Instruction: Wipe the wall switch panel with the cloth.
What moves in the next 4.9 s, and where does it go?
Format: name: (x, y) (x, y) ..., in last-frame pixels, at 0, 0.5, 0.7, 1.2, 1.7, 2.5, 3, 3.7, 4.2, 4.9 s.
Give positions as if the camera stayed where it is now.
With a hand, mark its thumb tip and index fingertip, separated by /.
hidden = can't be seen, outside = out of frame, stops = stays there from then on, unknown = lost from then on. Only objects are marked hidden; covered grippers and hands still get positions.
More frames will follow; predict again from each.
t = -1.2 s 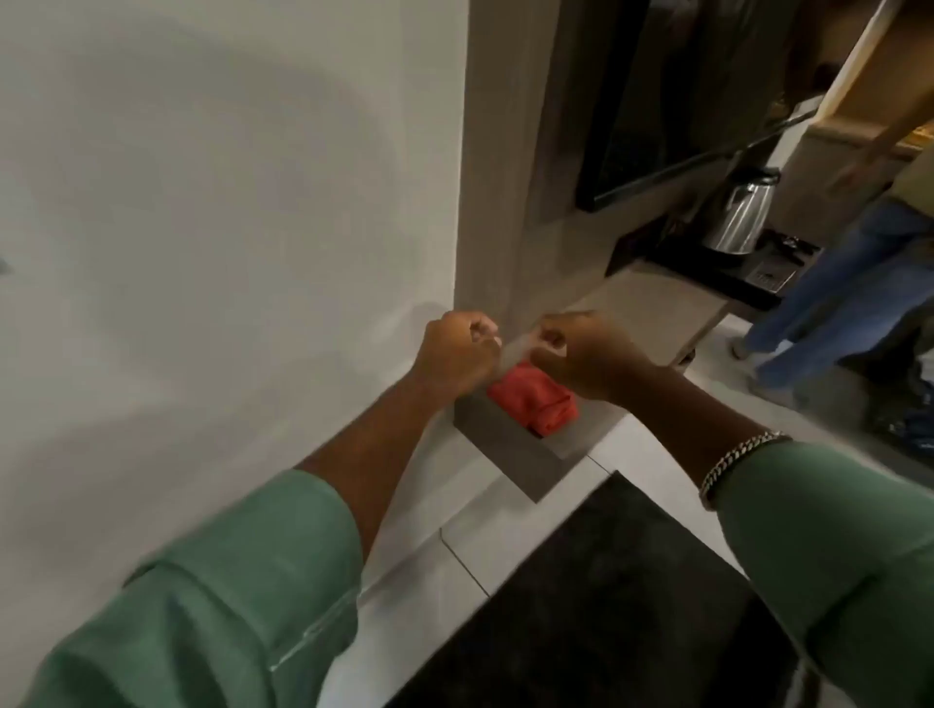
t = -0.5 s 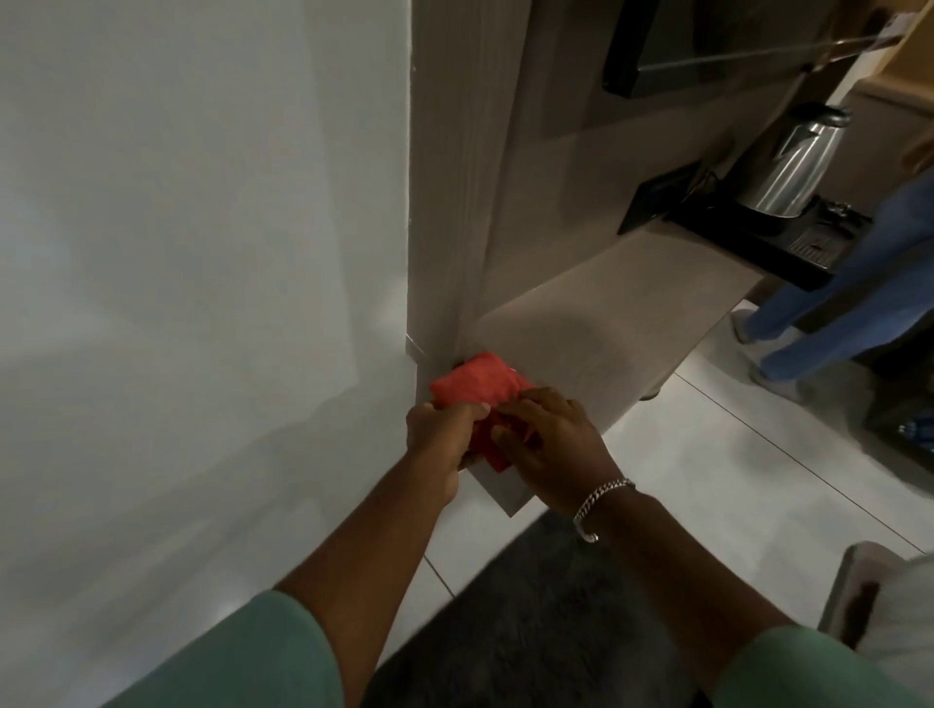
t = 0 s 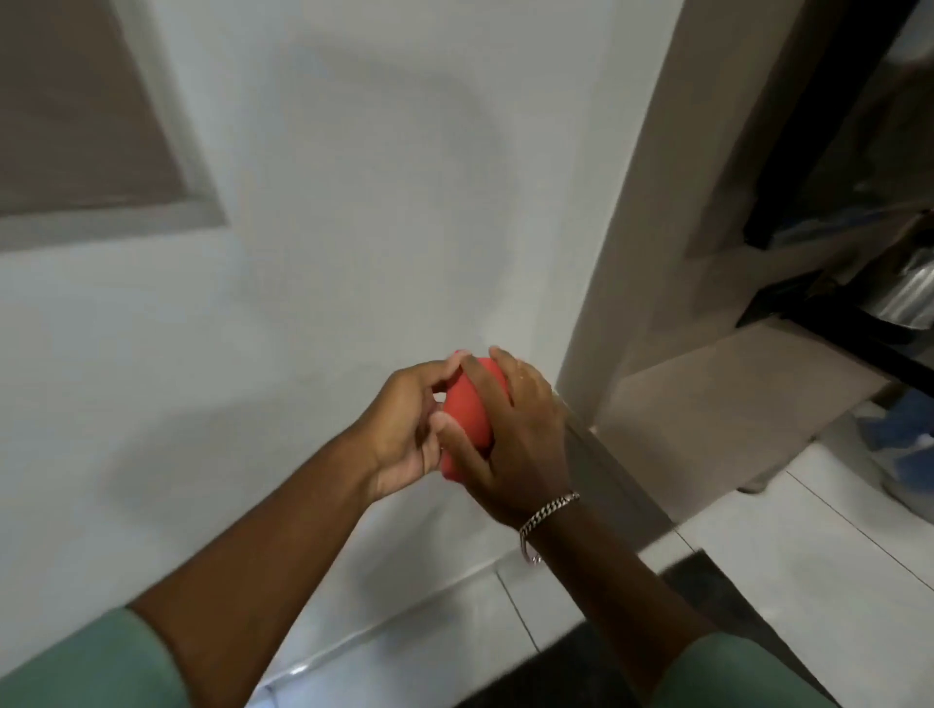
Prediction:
red cloth: (471, 413) hidden hidden hidden hidden hidden hidden outside hidden hidden
right hand: (440, 414)/(460, 355) outside unknown

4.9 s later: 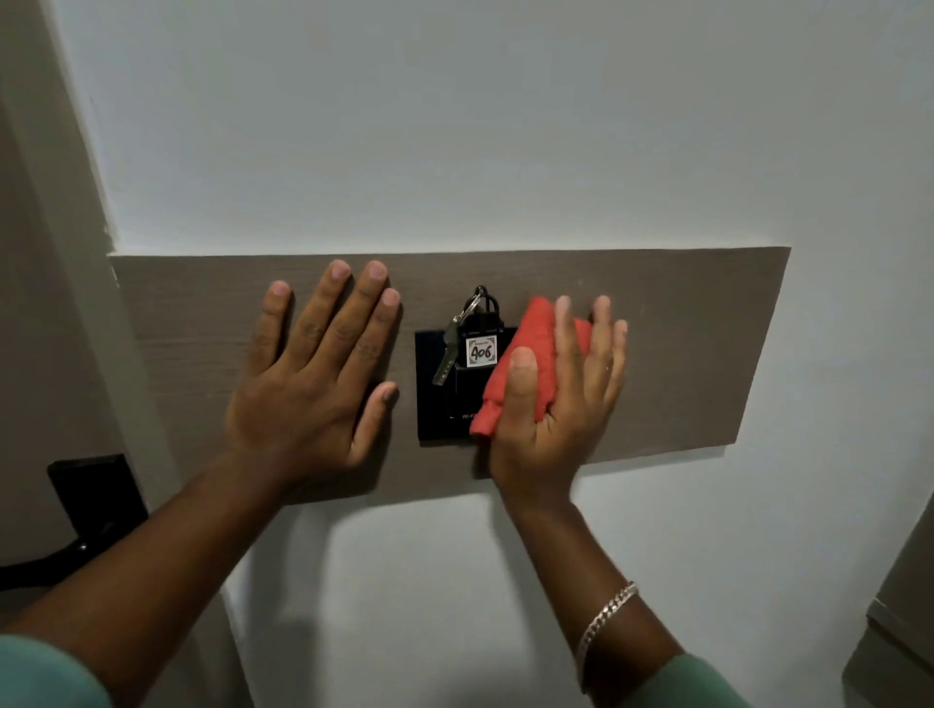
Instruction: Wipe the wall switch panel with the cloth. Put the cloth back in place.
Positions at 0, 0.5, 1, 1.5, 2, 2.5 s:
red cloth: (534, 362) (520, 404) (538, 403) (721, 530) outside outside
left hand: (385, 371)/(378, 280) (384, 372)/(379, 283) (540, 425)/(507, 425) (706, 521)/(692, 504) outside outside
right hand: (520, 350)/(555, 306) (484, 425)/(508, 340) (516, 449)/(550, 330) (748, 576)/(729, 478) outside outside

